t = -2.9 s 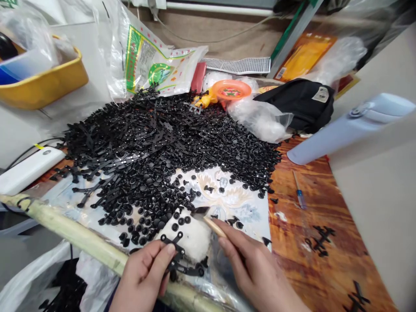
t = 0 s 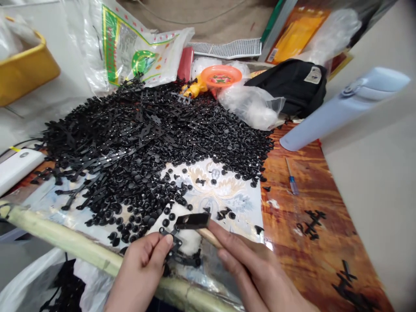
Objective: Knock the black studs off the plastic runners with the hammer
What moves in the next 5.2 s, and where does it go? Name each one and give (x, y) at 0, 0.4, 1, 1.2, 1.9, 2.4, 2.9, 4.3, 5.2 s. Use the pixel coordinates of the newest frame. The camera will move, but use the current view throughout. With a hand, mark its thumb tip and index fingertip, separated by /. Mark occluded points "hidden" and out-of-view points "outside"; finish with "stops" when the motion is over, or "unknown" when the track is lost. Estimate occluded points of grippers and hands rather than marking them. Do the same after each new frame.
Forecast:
wooden-handled hammer: (209, 236) (198, 238) (204, 232) (204, 231) (206, 227) (205, 227) (204, 232) (182, 227) (202, 221)
black plastic runner: hidden (176, 252) (157, 259) (150, 262) (150, 250) (152, 250) (150, 251) (148, 251) (148, 247)
right hand: (225, 253)/(208, 221) (220, 256)/(200, 225) (220, 246)/(201, 225) (219, 246)/(200, 223) (219, 237)/(200, 218) (219, 238)/(201, 217) (219, 247)/(200, 223) (205, 238)/(181, 214) (215, 232)/(196, 213)

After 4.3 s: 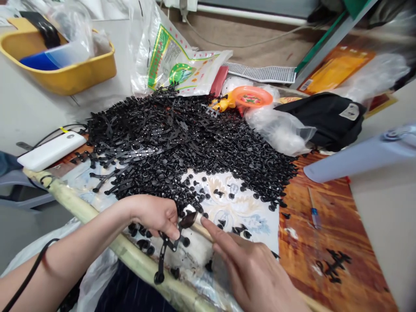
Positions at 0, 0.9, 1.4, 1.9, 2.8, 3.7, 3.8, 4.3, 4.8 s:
wooden-handled hammer: (204, 231) (223, 231) (226, 243) (229, 241) (232, 245) (214, 237) (203, 233) (221, 217) (268, 240)
black plastic runner: (166, 247) (168, 243) (170, 251) (168, 251) (170, 248) (168, 250) (165, 251) (165, 248) (174, 258)
left hand: (177, 240)/(170, 240) (177, 238)/(164, 239) (182, 237)/(164, 241) (181, 239)/(164, 242) (188, 238)/(166, 238) (180, 244)/(167, 241) (179, 244)/(166, 241) (176, 244)/(170, 244) (181, 256)/(163, 256)
right hand: (227, 248)/(203, 219) (235, 245)/(217, 222) (239, 260)/(220, 234) (239, 255)/(221, 231) (241, 261)/(222, 235) (226, 246)/(205, 217) (223, 246)/(201, 221) (231, 231)/(217, 207) (241, 215)/(234, 197)

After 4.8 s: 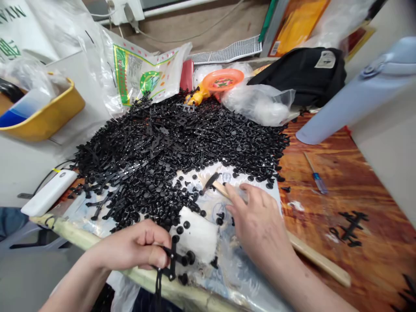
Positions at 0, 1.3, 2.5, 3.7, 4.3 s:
wooden-handled hammer: (263, 224) (242, 215) (258, 209) (231, 218) (216, 245)
black plastic runner: (166, 269) (175, 262) (178, 260) (185, 258) (183, 259)
left hand: (172, 264)/(156, 268) (182, 270)/(186, 261) (189, 238)/(184, 256) (198, 238)/(190, 247) (195, 237)/(192, 250)
right hand: (233, 205)/(224, 187) (177, 258)/(191, 262) (239, 198)/(235, 195) (235, 223)/(219, 209) (244, 261)/(215, 230)

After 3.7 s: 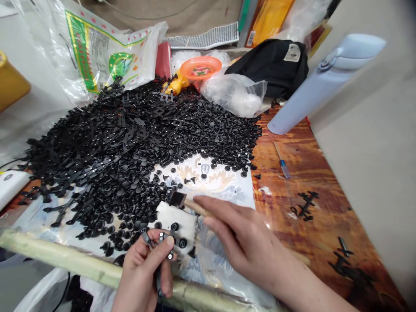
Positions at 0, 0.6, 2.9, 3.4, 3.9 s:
wooden-handled hammer: (203, 211) (195, 237) (198, 175) (228, 184) (228, 184)
right hand: (209, 215)/(194, 202) (217, 250)/(190, 223) (179, 187)/(175, 182) (166, 143)/(167, 142) (120, 195)/(123, 177)

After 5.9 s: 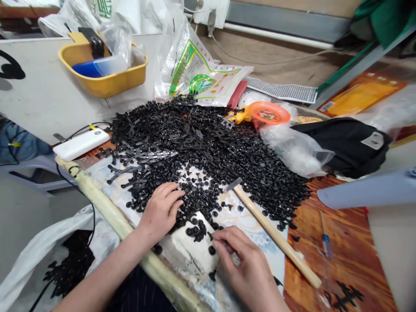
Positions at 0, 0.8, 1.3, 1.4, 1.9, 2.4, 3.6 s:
left hand: (179, 198)/(185, 194) (185, 230)/(192, 233) (183, 227)/(191, 232) (182, 226)/(190, 232) (184, 226)/(193, 232) (190, 222)/(199, 224) (193, 211)/(198, 220)
right hand: (218, 240)/(212, 241) (208, 233)/(200, 233) (204, 241)/(200, 240) (201, 235)/(197, 238) (213, 245)/(205, 244) (212, 231)/(209, 240) (218, 240)/(213, 243)

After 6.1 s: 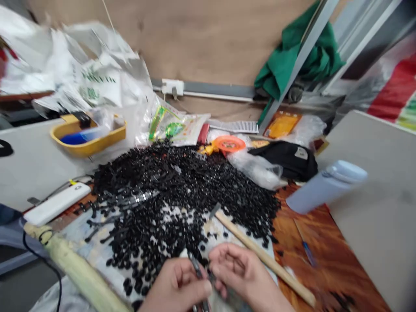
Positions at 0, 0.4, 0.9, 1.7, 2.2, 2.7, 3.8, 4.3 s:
wooden-handled hammer: (257, 250) (251, 244) (250, 247) (250, 301) outside outside outside outside
right hand: (211, 267)/(211, 267) (242, 244)/(238, 236) (255, 257)/(248, 260) outside outside/(247, 306) outside/(244, 303) outside/(247, 302) outside/(244, 305)

